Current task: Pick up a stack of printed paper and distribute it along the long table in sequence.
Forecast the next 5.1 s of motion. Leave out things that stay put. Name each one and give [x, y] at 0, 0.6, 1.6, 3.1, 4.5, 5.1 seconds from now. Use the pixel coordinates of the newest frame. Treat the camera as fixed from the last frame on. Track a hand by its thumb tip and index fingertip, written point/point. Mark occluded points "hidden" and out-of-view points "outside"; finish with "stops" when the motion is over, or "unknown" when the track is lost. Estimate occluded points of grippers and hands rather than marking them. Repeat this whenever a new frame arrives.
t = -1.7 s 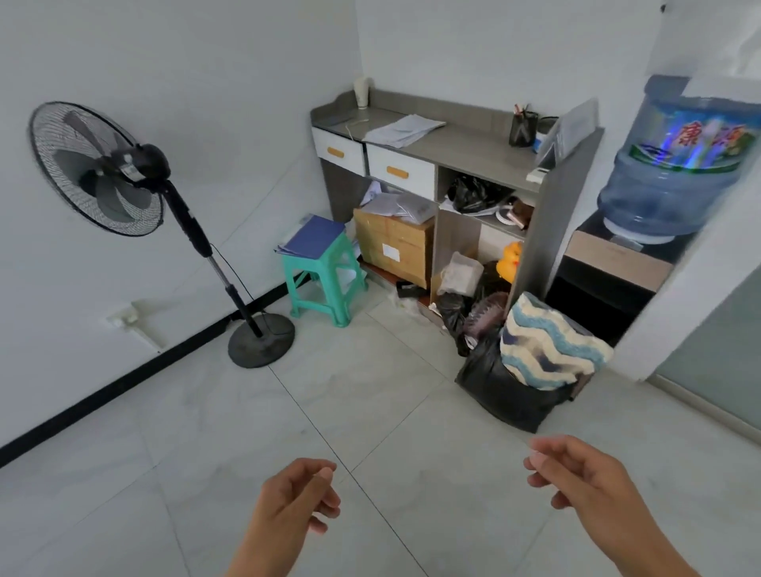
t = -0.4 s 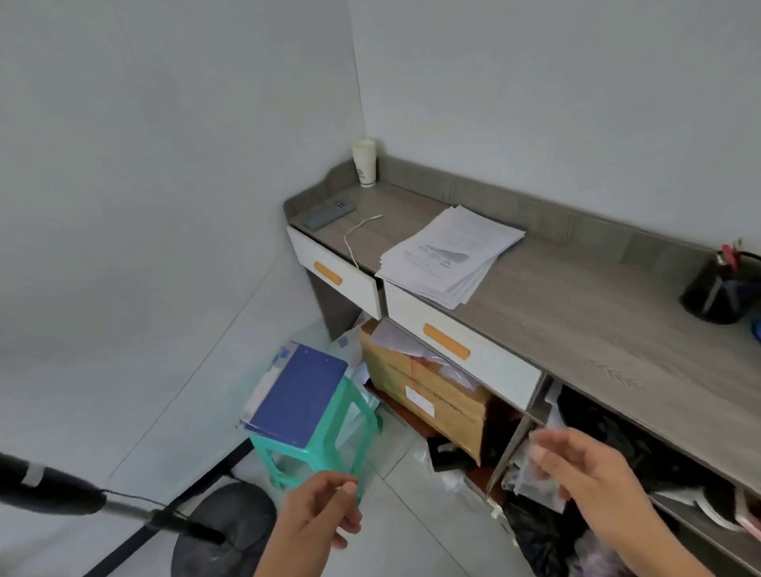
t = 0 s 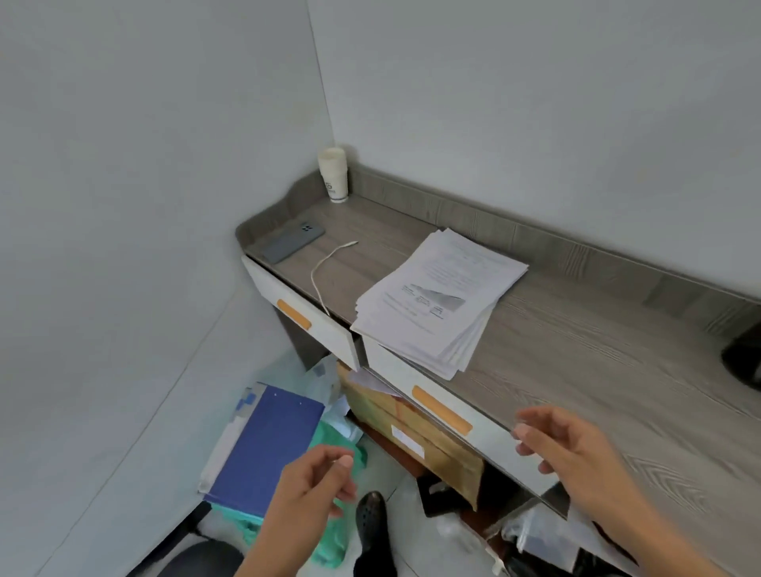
stack of printed paper: [438, 302] [438, 302] [485, 212] [388, 312] hidden hidden
left hand: [345, 462]/[356, 465] [391, 290]/[395, 280] [437, 206]/[446, 199] [355, 314]/[356, 306] unknown
right hand: [517, 429]/[513, 419] [474, 294]/[503, 302] [499, 226]/[504, 202] [423, 291]/[416, 291] unknown

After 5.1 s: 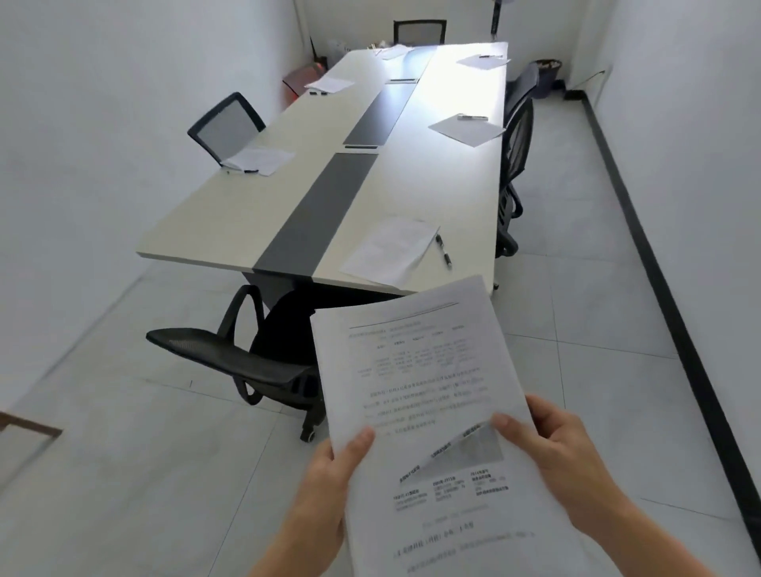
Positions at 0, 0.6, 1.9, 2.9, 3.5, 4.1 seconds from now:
stack of printed paper: [430, 434] [320, 261] [249, 198] [248, 190] [430, 202] [550, 182]
printed sheets with wedge chart: hidden [412, 254] [325, 183] [328, 227] stops
left hand: [374, 433]/[384, 427] [314, 244]/[331, 256] [231, 183]/[250, 187] [224, 181]/[244, 187] [388, 174]/[411, 182] [551, 187]/[559, 209]
right hand: [498, 417]/[488, 405] [423, 250]/[421, 250] [328, 175]/[329, 175] [331, 200]/[339, 206] [467, 201]/[465, 211] [660, 220]/[657, 220]

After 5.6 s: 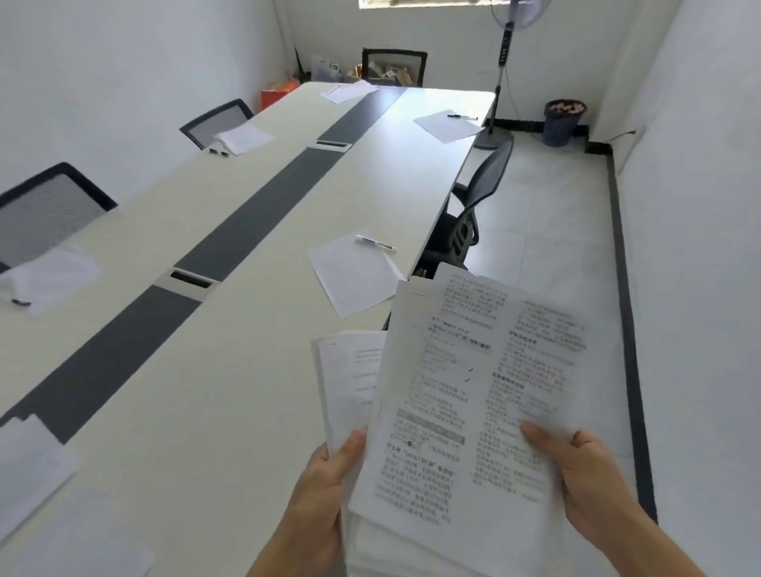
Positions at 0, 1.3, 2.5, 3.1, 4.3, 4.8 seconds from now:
stack of printed paper: [348, 399] [269, 316] [464, 191] [501, 133] [455, 105] [443, 109]
printed sheets with two-column text: [476, 416] [319, 310] [345, 238] stops
printed sheets with English text: hidden hidden [541, 170] [568, 138] [453, 91] [438, 135]
left hand: [367, 434]/[387, 430] [234, 319]/[238, 327] [472, 189]/[485, 201] [501, 137]/[511, 148] [446, 97]/[440, 108] [436, 104]/[433, 113]
right hand: [522, 430]/[512, 415] [337, 302]/[337, 299] [562, 170]/[557, 190] [593, 152]/[585, 152] [458, 103]/[454, 104] [447, 146]/[445, 146]

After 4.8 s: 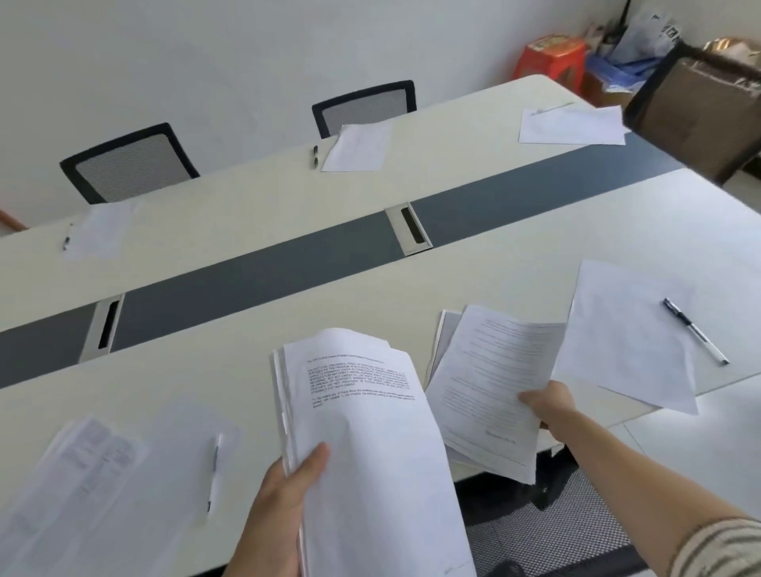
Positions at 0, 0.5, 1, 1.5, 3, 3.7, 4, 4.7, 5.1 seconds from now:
stack of printed paper: [369, 452] [460, 423] outside outside outside outside outside outside [711, 27]
printed sheets with English text: [490, 387] [490, 371] stops
printed sheets with short paragraph: hidden hidden hidden outside outside outside outside outside [727, 25]
left hand: [331, 445]/[341, 439] [430, 419]/[453, 421] [712, 494]/[710, 498] outside outside outside outside outside [722, 21]/[716, 35]
right hand: [523, 399]/[524, 395] [551, 411]/[527, 418] outside outside outside outside outside outside [735, 21]/[721, 28]

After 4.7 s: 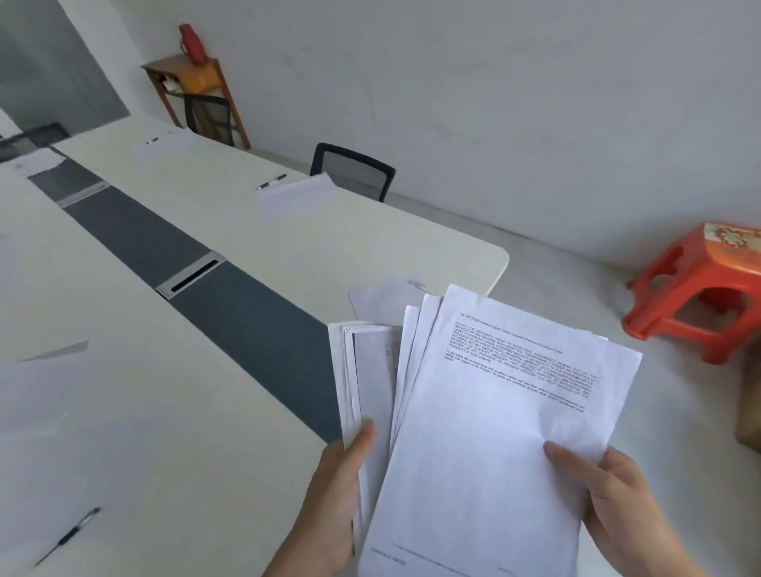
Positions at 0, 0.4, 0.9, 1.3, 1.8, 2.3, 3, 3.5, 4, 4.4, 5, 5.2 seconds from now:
stack of printed paper: [366, 410] [318, 328] [272, 377] [201, 443] [254, 411] [530, 387] outside [717, 221] [665, 138] [576, 119] [470, 97] [451, 85]
printed sheets with short paragraph: [499, 434] [436, 361] [401, 351] [346, 389] [335, 353] stops
printed sheets with bar charts: hidden hidden hidden hidden hidden hidden hidden outside [711, 155] [610, 122] [494, 102] [467, 95]
left hand: [376, 414]/[384, 418] [323, 333]/[332, 346] [239, 356]/[267, 361] [146, 436]/[180, 426] [221, 394]/[256, 394] [514, 369]/[530, 371] outside [720, 204]/[715, 219] [664, 133]/[660, 137] [578, 116]/[577, 119] [467, 95]/[463, 92] [449, 81]/[446, 84]
right hand: [547, 451]/[533, 439] [475, 371]/[465, 362] [430, 343]/[423, 338] [377, 369]/[369, 363] [374, 364]/[385, 352] [614, 403]/[561, 387] outside outside [732, 146]/[720, 150] [622, 111]/[615, 121] [502, 96]/[496, 99] [474, 89]/[466, 93]

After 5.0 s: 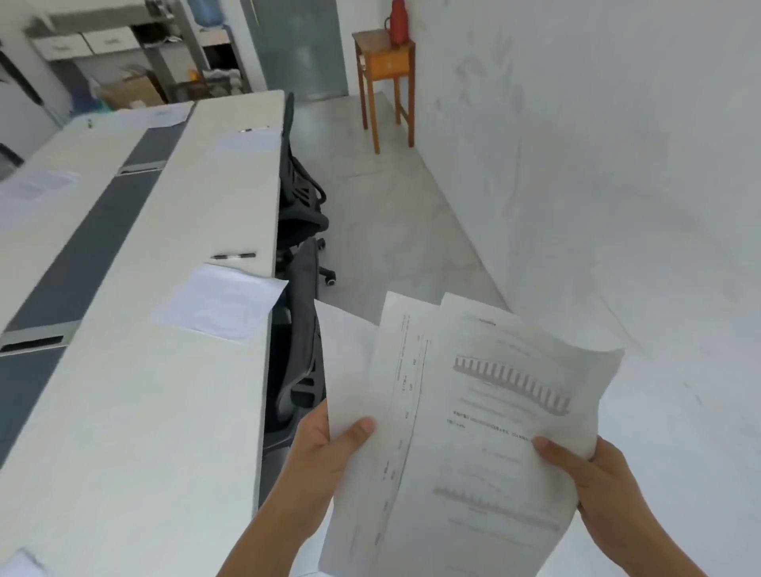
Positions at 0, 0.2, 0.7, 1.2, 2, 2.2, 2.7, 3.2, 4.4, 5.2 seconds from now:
stack of printed paper: [375, 428] [373, 355] [263, 336] [113, 394] [80, 396] [84, 361] [223, 251] [347, 160] [254, 95] [226, 147]
printed sheets with bar charts: [499, 440] [476, 356] [348, 300] [233, 314] [188, 372] [172, 365] [172, 365] [172, 365] hidden hidden
left hand: [369, 419]/[378, 399] [375, 345]/[378, 339] [275, 327]/[276, 325] [68, 405]/[83, 392] [51, 418]/[62, 407] [59, 369]/[67, 361] [186, 249]/[197, 250] [320, 166]/[322, 164] [240, 99]/[239, 99] [247, 139]/[244, 143]
right hand: [539, 441]/[529, 427] [509, 351]/[498, 339] [367, 293]/[355, 285] [249, 294]/[244, 290] [184, 348]/[193, 331] [180, 332]/[195, 328] [244, 239]/[242, 252] [365, 155]/[362, 161] [270, 92]/[269, 93] [250, 138]/[251, 141]

